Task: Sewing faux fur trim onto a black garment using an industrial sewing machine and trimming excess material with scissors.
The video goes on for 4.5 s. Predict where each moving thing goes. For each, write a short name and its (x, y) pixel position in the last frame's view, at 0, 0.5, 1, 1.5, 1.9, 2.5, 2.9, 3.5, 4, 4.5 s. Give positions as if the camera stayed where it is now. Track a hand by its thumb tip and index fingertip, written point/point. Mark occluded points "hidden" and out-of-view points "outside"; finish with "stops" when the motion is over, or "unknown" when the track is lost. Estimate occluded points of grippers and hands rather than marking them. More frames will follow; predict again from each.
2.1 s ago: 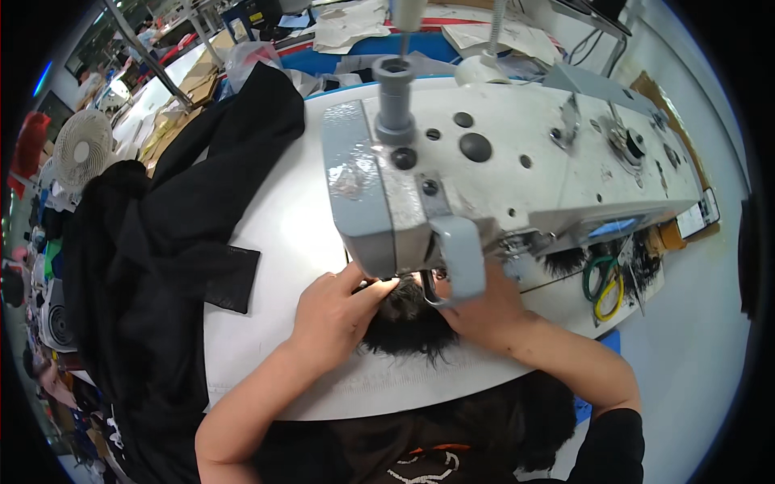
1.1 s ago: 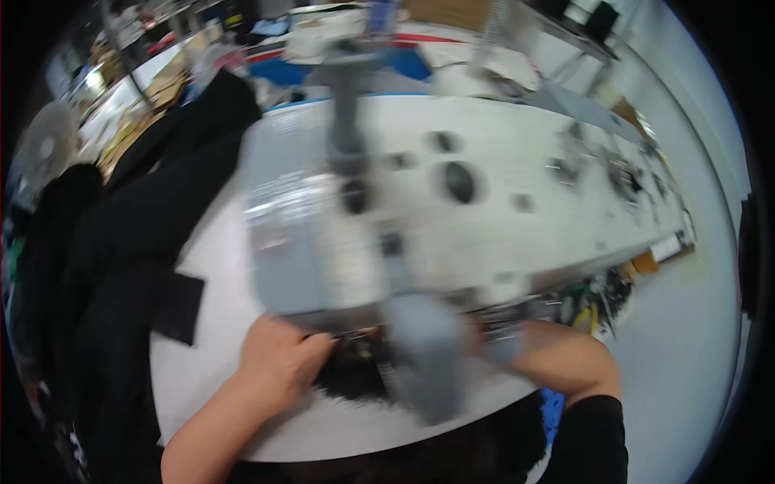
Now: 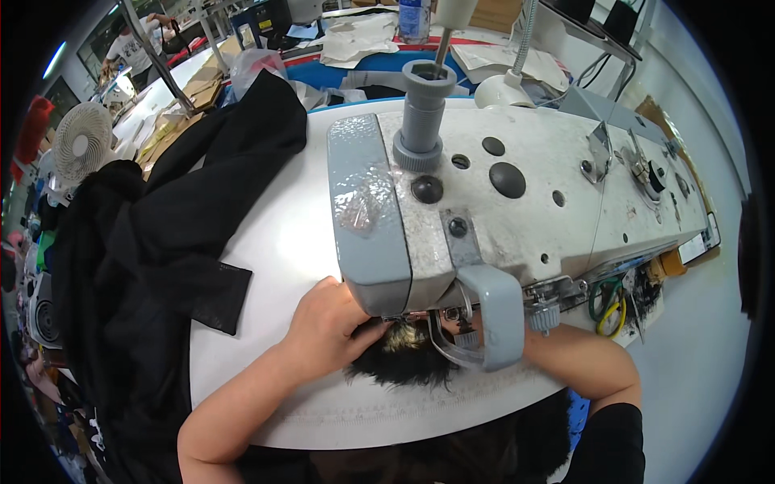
black faux fur strip: (402, 362) (406, 363) (408, 360) (412, 355) (412, 351) (408, 347) (414, 360) (453, 370) (446, 381) (534, 345)
left hand: (381, 325)/(390, 308) (379, 323)/(391, 303) (377, 324)/(379, 306) (375, 317)/(383, 297) (379, 311)/(384, 291) (373, 311)/(383, 292) (377, 331)/(377, 311) (373, 345)/(373, 329) (388, 369)/(390, 358) (492, 325)/(508, 297)
right hand: (441, 322)/(428, 302) (436, 323)/(414, 303) (435, 322)/(417, 319) (452, 319)/(438, 318) (479, 330)/(469, 326) (452, 315)/(440, 304) (438, 327)/(415, 317) (427, 334)/(427, 323) (503, 303)/(501, 281) (560, 267)/(557, 252)

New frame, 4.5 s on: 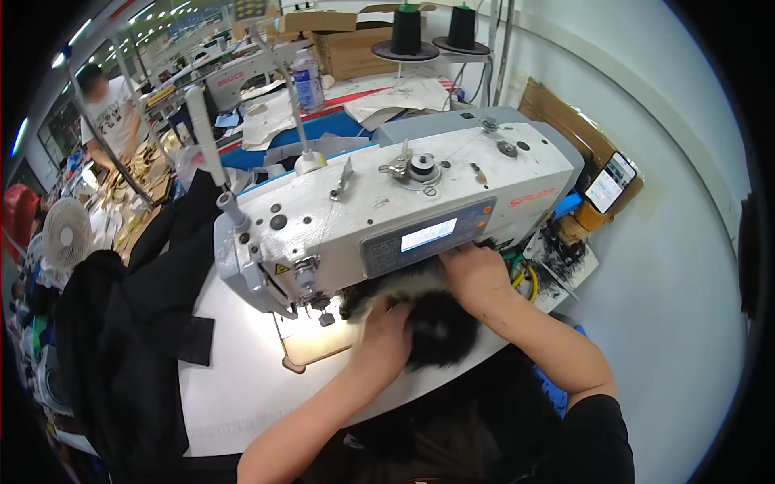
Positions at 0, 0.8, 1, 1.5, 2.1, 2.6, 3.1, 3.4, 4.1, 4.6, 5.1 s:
black faux fur strip: (438, 329) (444, 291) stops
black faux fur strip: hidden (379, 380) (378, 385) (347, 374) (338, 364) (337, 370) (343, 372) (344, 368) (342, 371) (339, 362) (347, 357)
left hand: (403, 324)/(410, 299) (301, 343)/(318, 340) (292, 356)/(312, 349) (284, 370)/(294, 348) (302, 344)/(308, 332) (307, 339)/(311, 325) (310, 338)/(310, 326) (313, 343)/(315, 330) (313, 343)/(315, 322) (308, 336)/(313, 321) (307, 341)/(299, 336)
right hand: (450, 262)/(445, 250) (430, 392)/(421, 372) (436, 396)/(434, 375) (385, 341)/(377, 321) (358, 336)/(345, 324) (366, 339)/(351, 323) (361, 337)/(350, 320) (365, 336)/(350, 319) (368, 336)/(356, 320) (356, 321)/(349, 323) (396, 316)/(380, 303)

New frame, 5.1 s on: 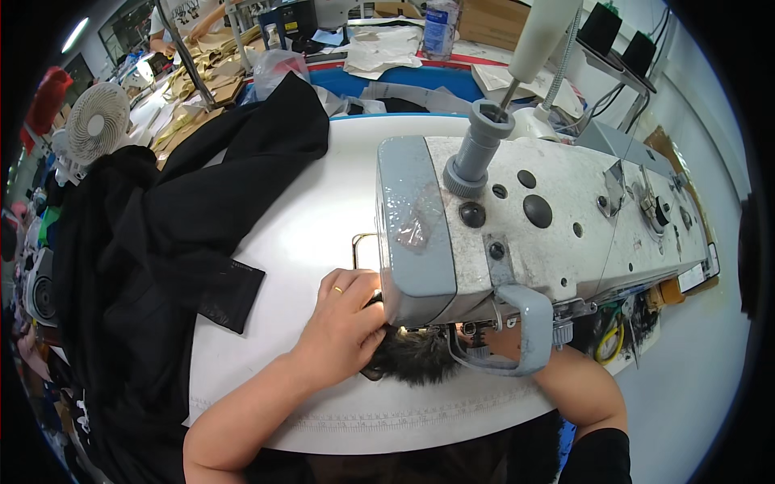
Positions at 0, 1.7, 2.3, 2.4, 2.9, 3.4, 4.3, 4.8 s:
black faux fur strip: (414, 357) (412, 369) (410, 383) (407, 382) (452, 383) (569, 333) stops
black faux fur strip: hidden hidden hidden hidden hidden hidden (385, 374) (418, 398)
left hand: (378, 331)/(374, 325) (390, 338)/(379, 325) (386, 352)/(379, 338) (384, 352)/(379, 338) (371, 350)/(373, 330) (374, 339)/(378, 330) (287, 342)/(309, 351) (361, 364)/(362, 354)
right hand: (480, 326)/(468, 304) (457, 332)/(430, 307) (442, 358)/(432, 332) (442, 356)/(431, 334) (478, 345)/(472, 332) (484, 312)/(480, 292) (451, 376)/(448, 359) (465, 344)/(455, 336)

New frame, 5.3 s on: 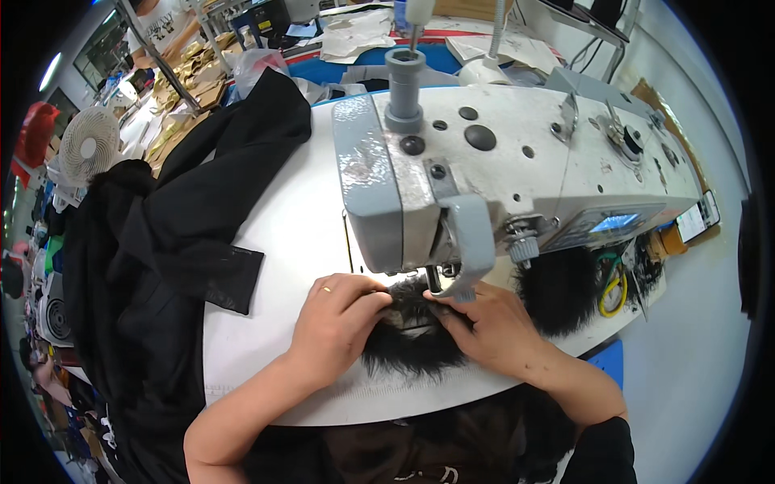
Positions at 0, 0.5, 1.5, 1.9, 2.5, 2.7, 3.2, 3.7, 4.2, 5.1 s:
black faux fur strip: (412, 344) (408, 337) (410, 337) (408, 335) (410, 326) (413, 325) (409, 323) (417, 320) (416, 315) (412, 340)
left hand: (376, 313)/(384, 296) (383, 314)/(396, 295) (383, 308)/(389, 289) (381, 302)/(385, 283) (379, 299)/(388, 283) (385, 294)/(390, 281) (384, 287)/(386, 272) (382, 281)/(381, 271) (380, 272)/(377, 264) (388, 324)/(387, 306)
right hand: (442, 315)/(430, 294) (427, 316)/(423, 294) (441, 313)/(435, 291) (440, 316)/(435, 300) (461, 309)/(448, 291) (464, 303)/(450, 288) (450, 285)/(438, 278) (451, 283)/(439, 259) (454, 288)/(437, 269) (438, 309)/(421, 288)

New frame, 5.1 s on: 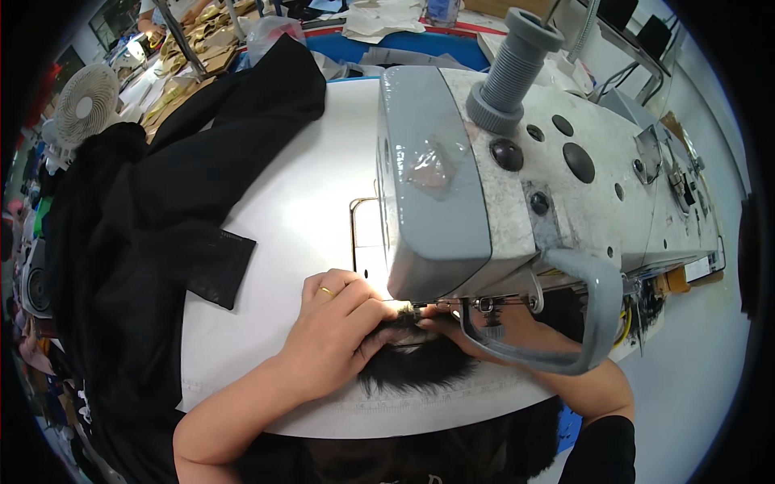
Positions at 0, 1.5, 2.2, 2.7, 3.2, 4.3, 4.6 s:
black faux fur strip: (418, 362) (584, 330) stops
black faux fur strip: hidden (469, 405) (442, 417) (426, 381) (417, 349) stops
left hand: (390, 335)/(392, 317) (402, 360)/(412, 328) (298, 344)/(302, 350) (379, 330)/(388, 314) (382, 317)/(392, 308) (393, 304)/(385, 294) (389, 295)/(377, 289)
right hand: (444, 323)/(429, 299) (455, 344)/(452, 328) (472, 356)/(462, 342) (447, 333)/(432, 314) (449, 343)/(455, 314) (460, 326)/(457, 296) (469, 314)/(464, 284)

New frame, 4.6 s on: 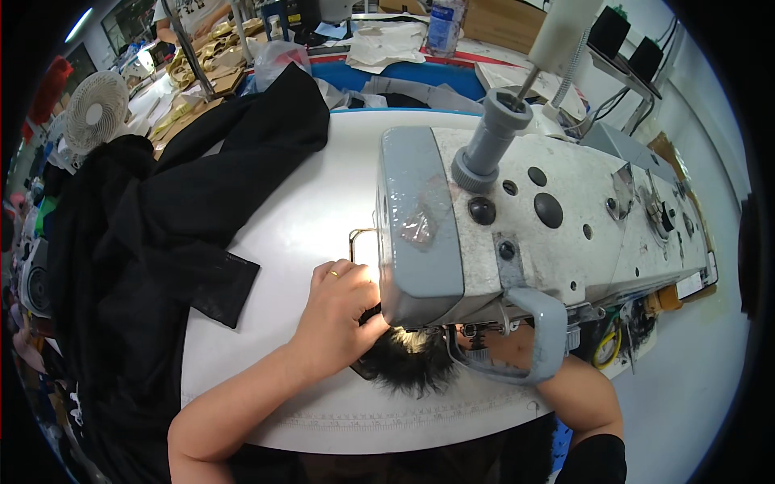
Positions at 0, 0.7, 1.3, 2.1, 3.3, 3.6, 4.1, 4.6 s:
black faux fur strip: (409, 363) (407, 353) (413, 351) hidden outside outside outside outside
black long-sleeved garment: (139, 244) (139, 244) (139, 244) (139, 244) (79, 351) (84, 345) (100, 322) (145, 327)
left hand: (382, 318)/(370, 312) (394, 304)/(384, 300) (394, 306)/(389, 292) (359, 468)/(351, 458) (325, 471)/(321, 465) (312, 478)/(309, 468) (191, 325)/(182, 313) (326, 413)/(362, 394)
right hand: (457, 335)/(452, 307) (422, 276)/(417, 250) (456, 306)/(452, 286) (419, 470)/(416, 458) (365, 457)/(346, 439) (350, 454)/(332, 441) (461, 462)/(441, 456) (417, 434)/(374, 458)

